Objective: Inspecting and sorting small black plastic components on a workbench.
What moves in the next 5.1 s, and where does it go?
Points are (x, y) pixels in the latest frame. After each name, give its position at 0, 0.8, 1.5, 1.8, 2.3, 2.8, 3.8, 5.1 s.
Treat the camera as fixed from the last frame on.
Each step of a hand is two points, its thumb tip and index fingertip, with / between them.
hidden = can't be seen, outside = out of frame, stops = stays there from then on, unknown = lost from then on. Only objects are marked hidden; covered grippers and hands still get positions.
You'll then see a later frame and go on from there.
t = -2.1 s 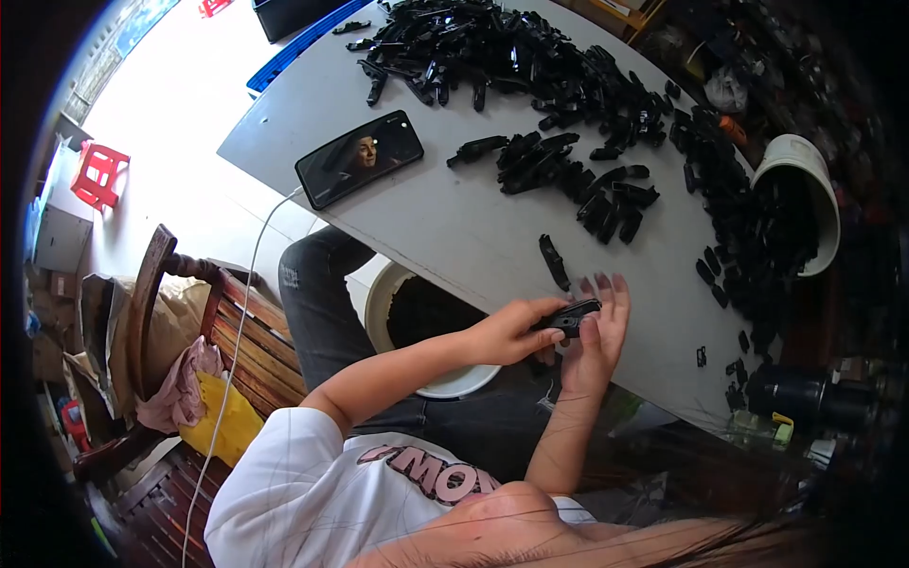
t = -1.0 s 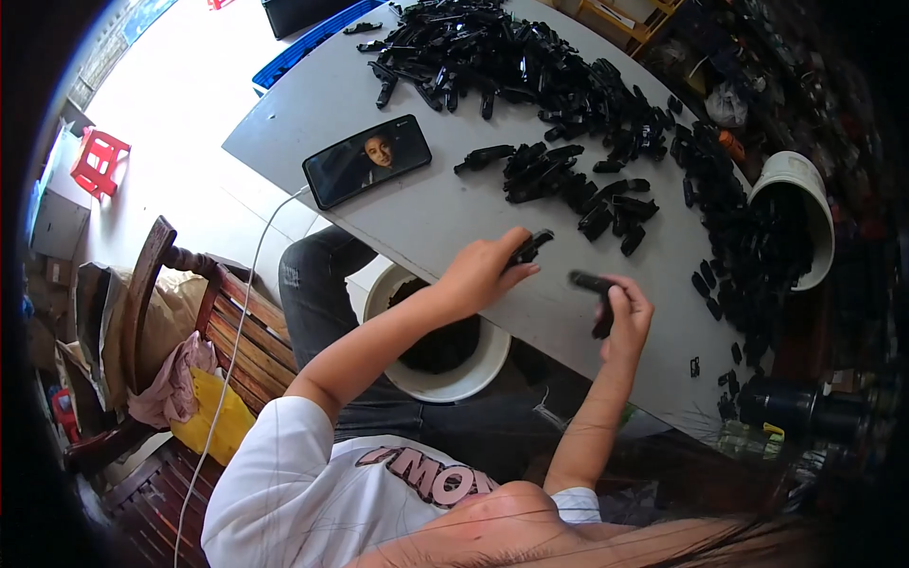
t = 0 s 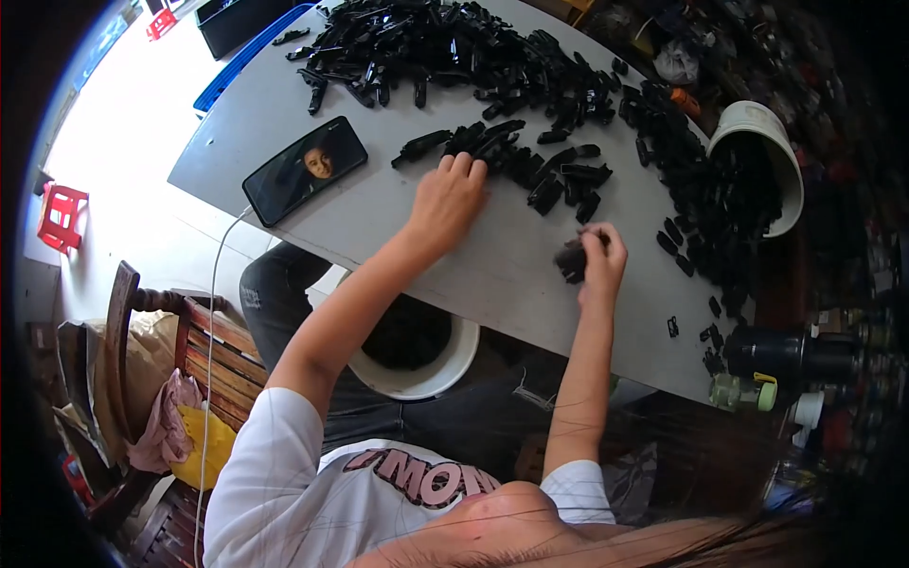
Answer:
bunch of short black plastic parts: (572, 258) (539, 253) (495, 300) hidden hidden hidden hidden hidden
long black plastic shell: hidden (443, 199) (458, 284) (440, 314) hidden hidden hidden hidden
long black plastic shell: hidden (484, 199) (484, 199) (484, 199) (486, 194) (498, 251) hidden hidden
short black plastic part: hidden (586, 207) (586, 207) (586, 207) (580, 209) (514, 281) hidden hidden
bunch of short black plastic parts: hidden hidden hidden hidden hidden (523, 170) (543, 196) (514, 288)
left hand: (486, 191)/(480, 176) (446, 214)/(438, 183) (462, 311)/(465, 277) (434, 338)/(439, 314) (497, 202)/(480, 183) (501, 269)/(495, 232) (480, 194)/(481, 177) (501, 278)/(502, 248)
right hand: (585, 232)/(589, 228) (543, 250)/(552, 241) (464, 303)/(484, 263) (441, 323)/(451, 302) (594, 213)/(593, 196) (507, 285)/(510, 262) (540, 194)/(550, 187) (523, 267)/(533, 254)

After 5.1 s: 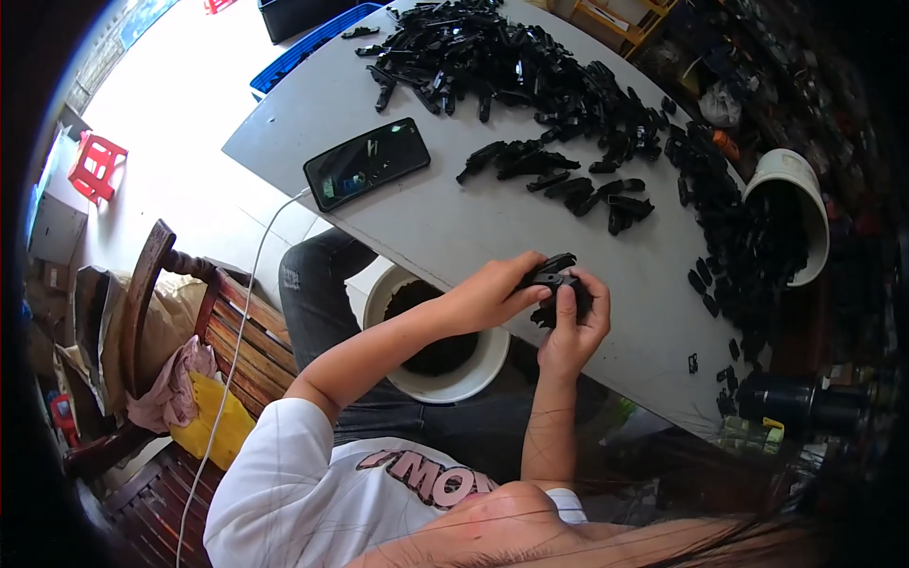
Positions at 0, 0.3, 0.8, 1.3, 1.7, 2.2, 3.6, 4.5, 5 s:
bunch of short black plastic parts: (560, 302) (557, 310) (590, 242) (561, 242) (553, 303) (525, 335) (562, 290) hidden hidden
long black plastic shell: hidden hidden hidden hidden (573, 247) (542, 271) hidden hidden hidden
long black plastic shell: hidden hidden hidden hidden (511, 212) (511, 212) (544, 245) (512, 285) hidden
left hand: (545, 293)/(548, 266) (539, 303)/(551, 279) (564, 199)/(576, 168) (537, 216)/(538, 195) (572, 254)/(570, 236) (524, 259)/(536, 268) (539, 263)/(538, 244) (504, 312)/(513, 288) (512, 205)/(520, 185)
right hand: (567, 285)/(577, 274) (555, 285)/(562, 267) (594, 210)/(602, 190) (567, 255)/(569, 239) (586, 258)/(595, 246) (548, 288)/(557, 273) (566, 299)/(572, 275) (532, 282)/(531, 260) (593, 210)/(592, 190)

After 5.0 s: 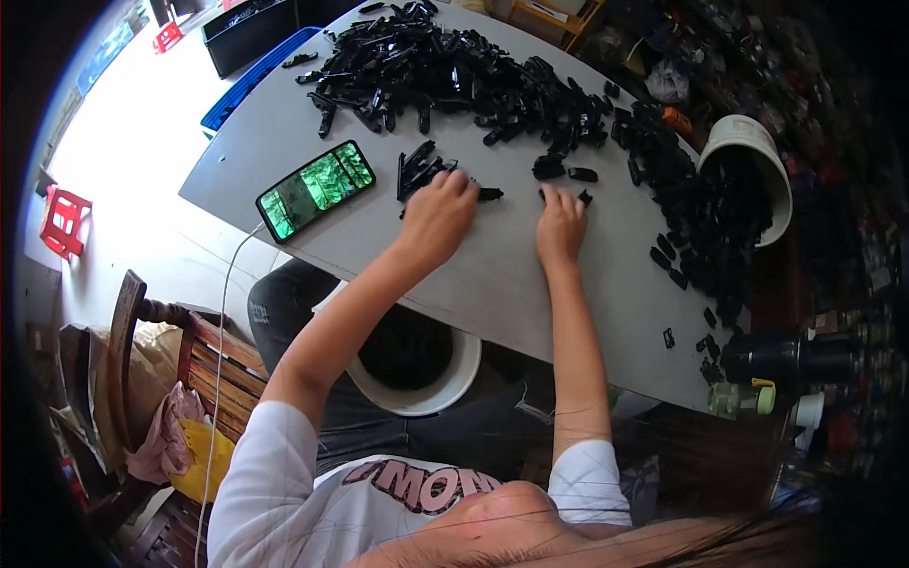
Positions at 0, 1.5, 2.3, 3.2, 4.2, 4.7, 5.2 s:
long black plastic shell: (480, 193) (484, 285) hidden hidden hidden hidden hidden
bunch of short black plastic parts: (568, 197) (557, 237) (551, 240) (566, 232) (557, 236) (468, 303) (491, 312)
long black plastic shell: hidden (456, 216) (456, 215) (494, 278) hidden hidden hidden
long black plastic shell: hidden (441, 197) (441, 197) (441, 197) (440, 202) (472, 260) (465, 287)
left hand: (467, 211)/(472, 191) (481, 300)/(488, 286) (461, 241)/(464, 235) (499, 295)/(495, 268) (432, 219)/(425, 204) (458, 260)/(469, 255) (463, 306)/(468, 284)
right hand: (551, 206)/(547, 186) (500, 297)/(508, 286) (537, 265)/(552, 249) (506, 297)/(514, 276) (558, 251)/(566, 234) (475, 310)/(465, 288) (481, 290)/(506, 264)

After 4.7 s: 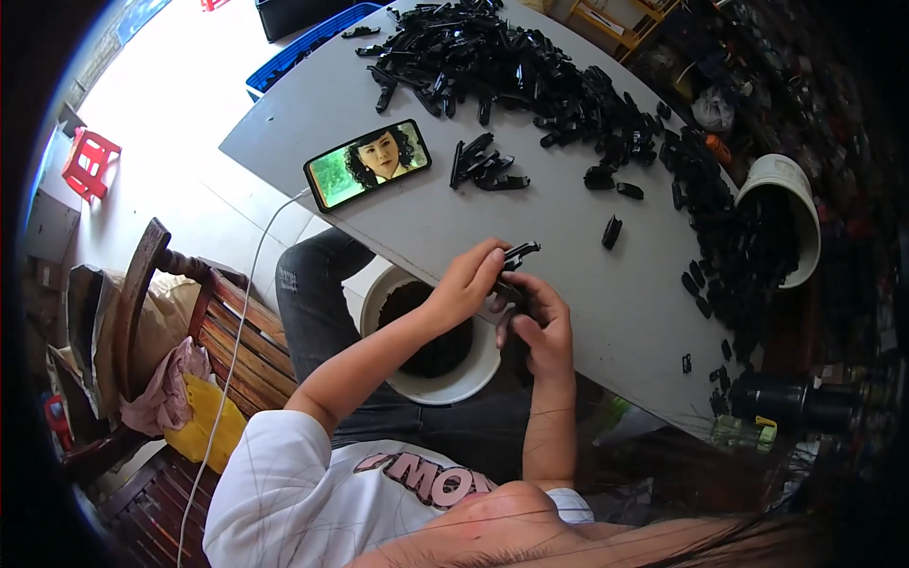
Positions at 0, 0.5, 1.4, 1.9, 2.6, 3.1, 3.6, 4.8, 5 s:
bunch of short black plastic parts: (514, 300) (534, 312) hidden hidden hidden hidden hidden hidden hidden
long black plastic shell: (516, 257) (509, 283) hidden hidden hidden hidden hidden hidden hidden
long black plastic shell: (503, 182) (503, 182) (518, 212) (538, 270) hidden hidden hidden hidden hidden
short black plastic part: (612, 231) (612, 231) (599, 239) (569, 287) hidden hidden hidden hidden hidden
bunch of short black plastic parts: (599, 177) (599, 177) (599, 177) (599, 177) (599, 177) (562, 215) (562, 222) (525, 331) (515, 337)
long black plastic shell: hidden hidden (495, 169) (495, 169) (499, 167) (511, 234) (491, 280) (514, 293) (509, 301)
left hand: (502, 255)/(511, 252) (502, 302)/(508, 280) (501, 220)/(511, 206) (541, 288)/(540, 259) (499, 178)/(493, 138) (492, 239)/(519, 217) (486, 272)/(480, 251) (510, 316)/(516, 295) (502, 316)/(513, 287)
right hand: (515, 307)/(507, 284) (523, 288)/(549, 266) (594, 240)/(607, 227) (549, 274)/(560, 255) (622, 197)/(623, 185) (565, 229)/(562, 202) (569, 229)/(573, 212) (525, 294)/(536, 278) (519, 297)/(527, 280)

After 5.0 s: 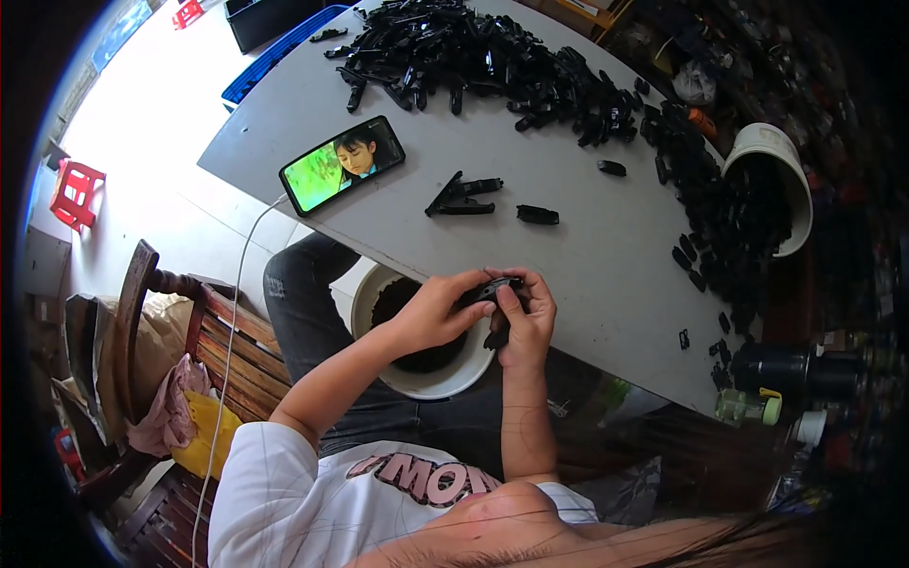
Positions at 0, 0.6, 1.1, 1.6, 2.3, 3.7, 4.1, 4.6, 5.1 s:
bunch of short black plastic parts: (500, 325) (548, 261) (549, 268) (510, 291) (495, 324) hidden hidden hidden hidden
long black plastic shell: (467, 209) (475, 208) (496, 237) (468, 236) (484, 279) hidden hidden hidden hidden
long black plastic shell: (443, 193) (443, 193) (452, 184) (477, 217) (477, 217) (490, 222) (509, 251) (507, 287) hidden
short black plastic part: (612, 168) (612, 168) (612, 168) (612, 168) (612, 168) (569, 222) (539, 264) hidden hidden
left hand: (487, 305)/(496, 275) (456, 217)/(458, 208) (472, 236)/(478, 226) (449, 240)/(467, 246) (479, 303)/(479, 283) (494, 237)/(482, 225) (509, 275)/(508, 250) (490, 310)/(497, 288) (469, 208)/(472, 178)
right hand: (503, 286)/(510, 267) (554, 225)/(561, 212) (546, 243)/(552, 232) (505, 298)/(503, 273) (489, 292)/(507, 281) (556, 225)/(565, 218) (517, 254)/(525, 253) (504, 293)/(512, 271) (675, 261)/(690, 246)

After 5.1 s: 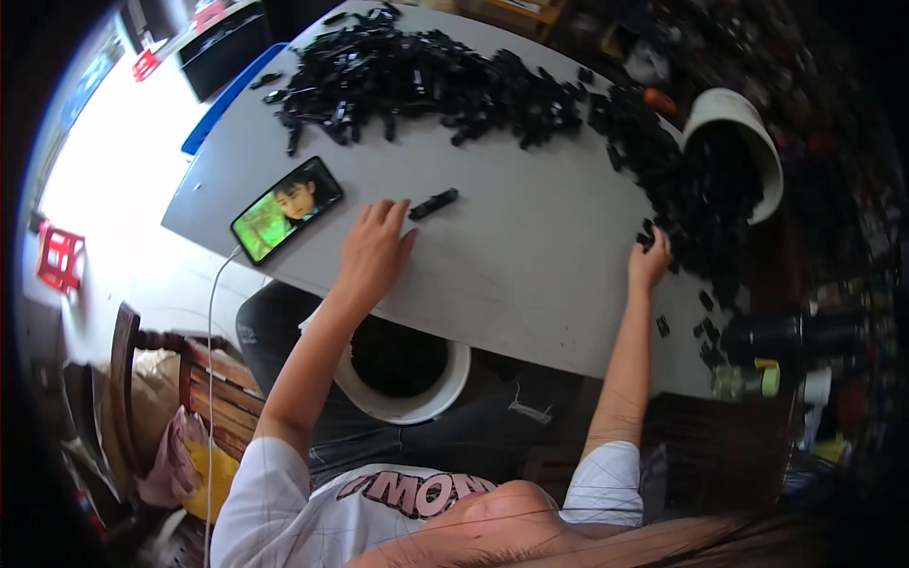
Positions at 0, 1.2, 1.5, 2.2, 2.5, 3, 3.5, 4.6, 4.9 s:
long black plastic shell: (433, 203) (458, 277) (452, 309) hidden hidden hidden hidden hidden hidden
bunch of short black plastic parts: (646, 236) (472, 306) (443, 318) hidden hidden hidden hidden hidden hidden
heap of long black plastic shells: hidden hidden hidden (532, 110) (532, 110) (537, 115) (534, 142) (457, 226) (457, 226)
heap of short black plastic parts: hidden hidden hidden (628, 126) (628, 126) (619, 135) (590, 162) (542, 233) (542, 233)
left hand: (410, 232)/(407, 203) (460, 300)/(454, 268) (442, 327)/(455, 295) (434, 251)/(443, 225) (499, 157)/(500, 124) (557, 146)/(557, 103) (554, 176)/(556, 138) (425, 243)/(422, 219) (425, 285)/(422, 254)
right hand: (641, 244)/(654, 226) (469, 296)/(483, 282) (448, 315)/(453, 289) (551, 245)/(567, 225) (597, 189)/(621, 179) (603, 129)/(624, 125) (563, 144)/(577, 137) (533, 288)/(538, 265) (522, 319)/(527, 297)

